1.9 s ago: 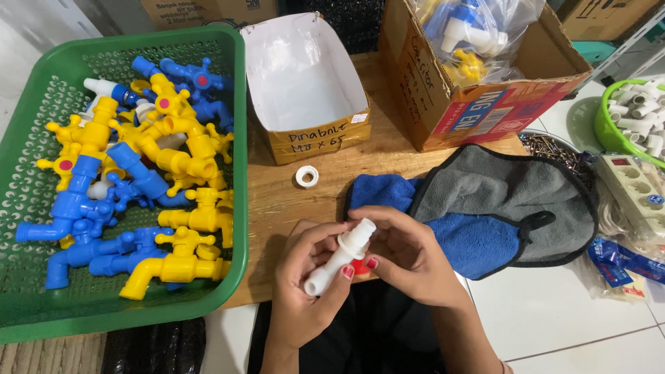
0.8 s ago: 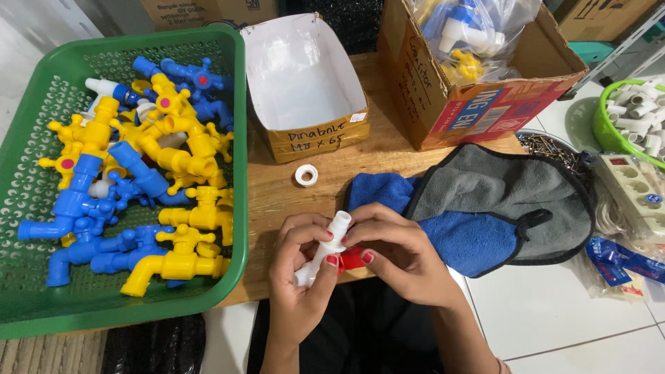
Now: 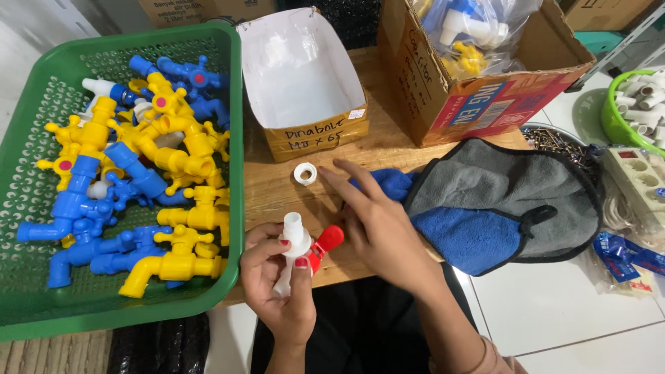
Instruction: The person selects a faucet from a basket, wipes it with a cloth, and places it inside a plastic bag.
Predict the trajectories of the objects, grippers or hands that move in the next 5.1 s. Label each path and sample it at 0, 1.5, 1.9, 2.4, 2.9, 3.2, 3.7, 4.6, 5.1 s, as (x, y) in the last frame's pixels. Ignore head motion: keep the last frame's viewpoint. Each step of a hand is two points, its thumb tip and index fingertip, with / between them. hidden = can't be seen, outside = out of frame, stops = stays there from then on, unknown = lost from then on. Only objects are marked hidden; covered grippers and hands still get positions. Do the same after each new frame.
white faucet with red handle: (297, 252) (302, 264) (329, 258) (319, 249) (302, 244) (298, 245) (298, 245) (306, 258) (301, 258)
white plastic nut: (304, 173) (320, 206) (344, 218) (355, 215) (345, 225) (342, 228) (336, 228) (346, 246) (344, 244)
left hand: (300, 259)/(287, 246) (299, 269)/(298, 258) (328, 265)/(323, 241) (329, 250)/(311, 216) (311, 238)/(287, 207) (302, 239)/(281, 209) (304, 239)/(291, 211) (313, 250)/(302, 227) (304, 248)/(299, 236)
right hand: (355, 216)/(321, 170) (319, 220)/(318, 196) (353, 224)/(333, 206) (363, 226)/(347, 201) (349, 231)/(335, 205) (350, 240)/(333, 213) (347, 234)/(336, 218) (352, 239)/(351, 250) (344, 249)/(342, 244)

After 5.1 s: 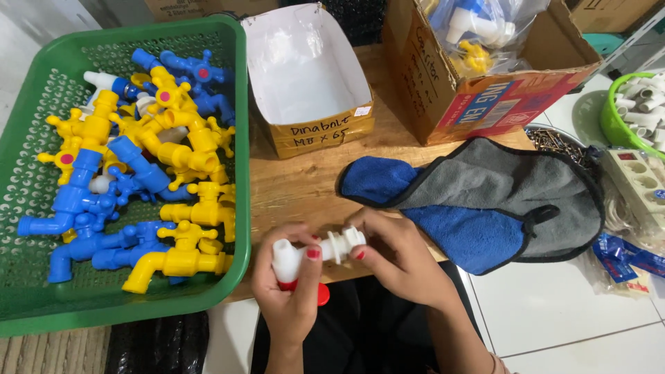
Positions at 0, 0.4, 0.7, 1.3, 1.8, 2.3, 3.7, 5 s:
right hand: (353, 247)/(350, 242) (347, 258)/(346, 232) (351, 250)/(362, 260) (351, 252)/(348, 244) (346, 262)/(351, 249) (352, 254)/(349, 245) (362, 255)/(351, 248) (352, 260)/(350, 246)

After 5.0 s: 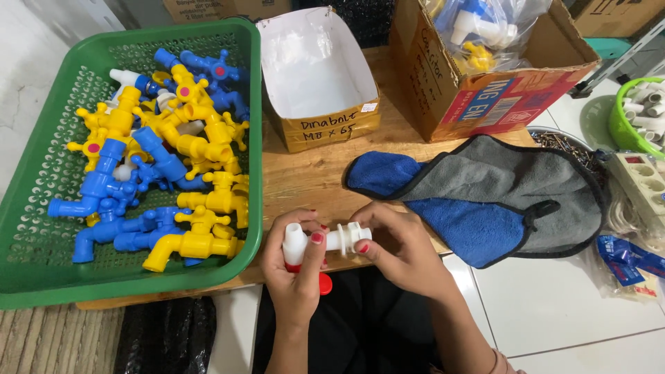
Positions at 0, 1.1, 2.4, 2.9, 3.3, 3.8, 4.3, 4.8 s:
white faucet with red handle: (317, 244) (316, 247) (317, 247) (322, 242) (322, 241) (355, 257) (337, 211) (341, 187)
white plastic nut: (355, 237) (352, 238) (355, 239) (357, 229) (357, 226) (379, 234) (373, 204) (366, 190)
left hand: (318, 233)/(315, 219) (316, 234)/(314, 220) (317, 238)/(313, 224) (321, 231)/(318, 216) (323, 226)/(316, 215) (370, 248)/(363, 240) (329, 238)/(306, 197) (359, 223)/(331, 178)
right hand: (355, 242)/(354, 232) (349, 246)/(356, 247) (349, 251)/(349, 243) (354, 234)/(343, 226) (360, 232)/(347, 217) (379, 196)/(367, 229) (376, 199)/(364, 192) (375, 191)/(377, 160)

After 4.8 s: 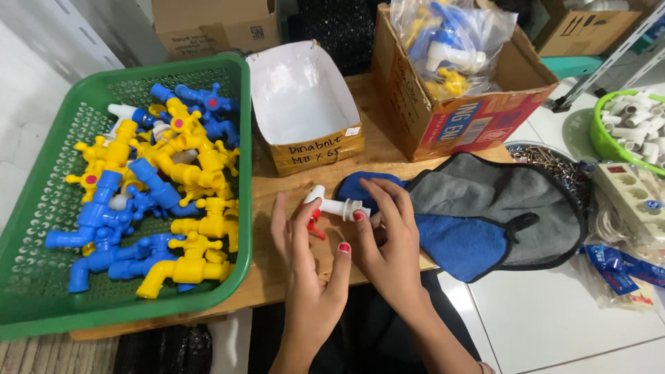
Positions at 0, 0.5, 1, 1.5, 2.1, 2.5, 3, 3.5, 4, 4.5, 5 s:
clear plastic bag: hidden hidden hidden (296, 83) (292, 63) (290, 8) (390, 162) (378, 230) (367, 203) (351, 210) (354, 214)
left hand: (345, 243)/(318, 201) (300, 98)/(309, 77) (313, 119)/(306, 122) (300, 106)/(303, 99) (302, 93)/(271, 60) (297, 63)/(254, 39) (345, 195)/(354, 202) (323, 286)/(310, 235) (308, 248)/(299, 231) (290, 253)/(295, 242) (289, 252)/(297, 240)
right hand: (361, 212)/(361, 183) (340, 101)/(325, 89) (321, 144)/(318, 131) (323, 144)/(317, 123) (317, 125)/(309, 102) (313, 63)/(310, 11) (407, 112)/(438, 40) (431, 172)/(429, 180) (444, 182)/(441, 164) (445, 186)/(446, 186) (449, 198)/(448, 202)

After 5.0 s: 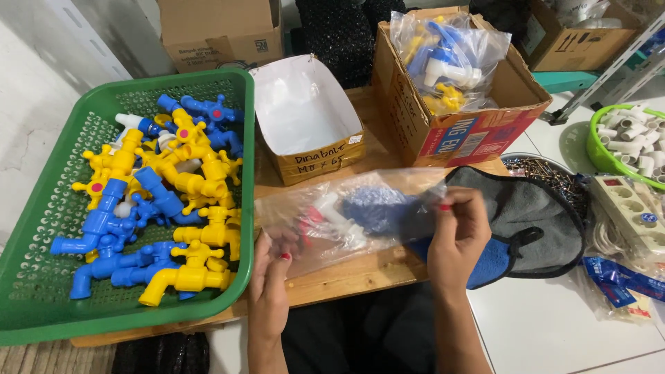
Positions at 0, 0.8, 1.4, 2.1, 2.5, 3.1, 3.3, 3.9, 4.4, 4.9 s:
white faucet with red handle: (331, 217) (331, 217) (332, 217) (512, 156) (440, 177) (442, 190) (443, 187) (414, 198) (395, 215) (385, 212)
white plastic nut: hidden hidden hidden (554, 190) (485, 195) (487, 212) (489, 210) (453, 215) (434, 224) (419, 219)
clear plastic bag: (351, 219) (341, 303) (333, 280) (345, 181) (343, 194) (344, 199) (344, 200) (339, 208) (343, 208) (336, 209)
left hand: (288, 256)/(296, 243) (300, 295)/(339, 230) (337, 266)/(323, 209) (329, 189)/(326, 154) (333, 198)/(331, 161) (334, 205)/(328, 163) (336, 201)/(333, 164) (345, 204)/(346, 173) (352, 217)/(347, 189) (368, 229)/(359, 188)
right hand: (444, 205)/(443, 208) (374, 235)/(371, 243) (355, 247)/(342, 207) (572, 201)/(526, 171) (497, 196)/(457, 180) (500, 218)/(458, 186) (500, 215)/(461, 183) (461, 224)/(429, 191) (436, 232)/(412, 198) (421, 229)/(399, 196)

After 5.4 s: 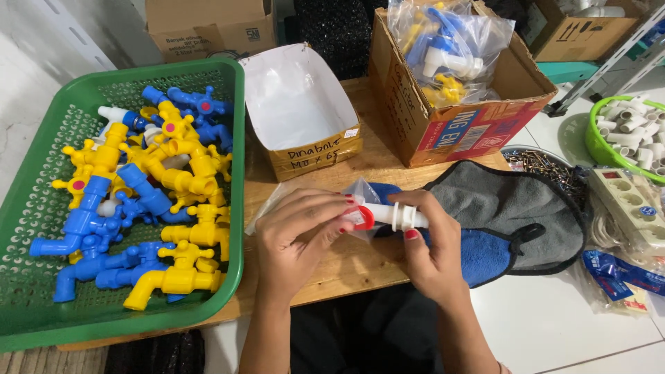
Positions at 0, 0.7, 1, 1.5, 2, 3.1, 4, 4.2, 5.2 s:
white faucet with red handle: (378, 214) (369, 224) (371, 228) (377, 249) (379, 213) (399, 250) (391, 244) (385, 244) (342, 216)
white plastic nut: (408, 217) (402, 225) (405, 225) (398, 224) (427, 228) (443, 227) (440, 237) (423, 240) (371, 243)
clear plastic bag: (317, 210) (318, 220) (321, 221) (344, 252) (336, 215) (347, 244) (332, 239) (329, 230) (281, 155)
left hand: (355, 222)/(355, 207) (361, 237)/(355, 202) (362, 237)/(362, 208) (355, 258)/(376, 238) (352, 234)/(353, 191) (347, 282)/(374, 230) (343, 244)/(347, 212) (350, 234)/(355, 231) (331, 204)/(299, 183)
right hand: (410, 231)/(389, 200) (400, 227)/(382, 206) (401, 226)/(384, 215) (392, 202)/(394, 232) (418, 222)/(412, 207) (443, 210)/(412, 229) (439, 217)/(412, 222) (421, 229)/(398, 226) (359, 257)/(369, 226)

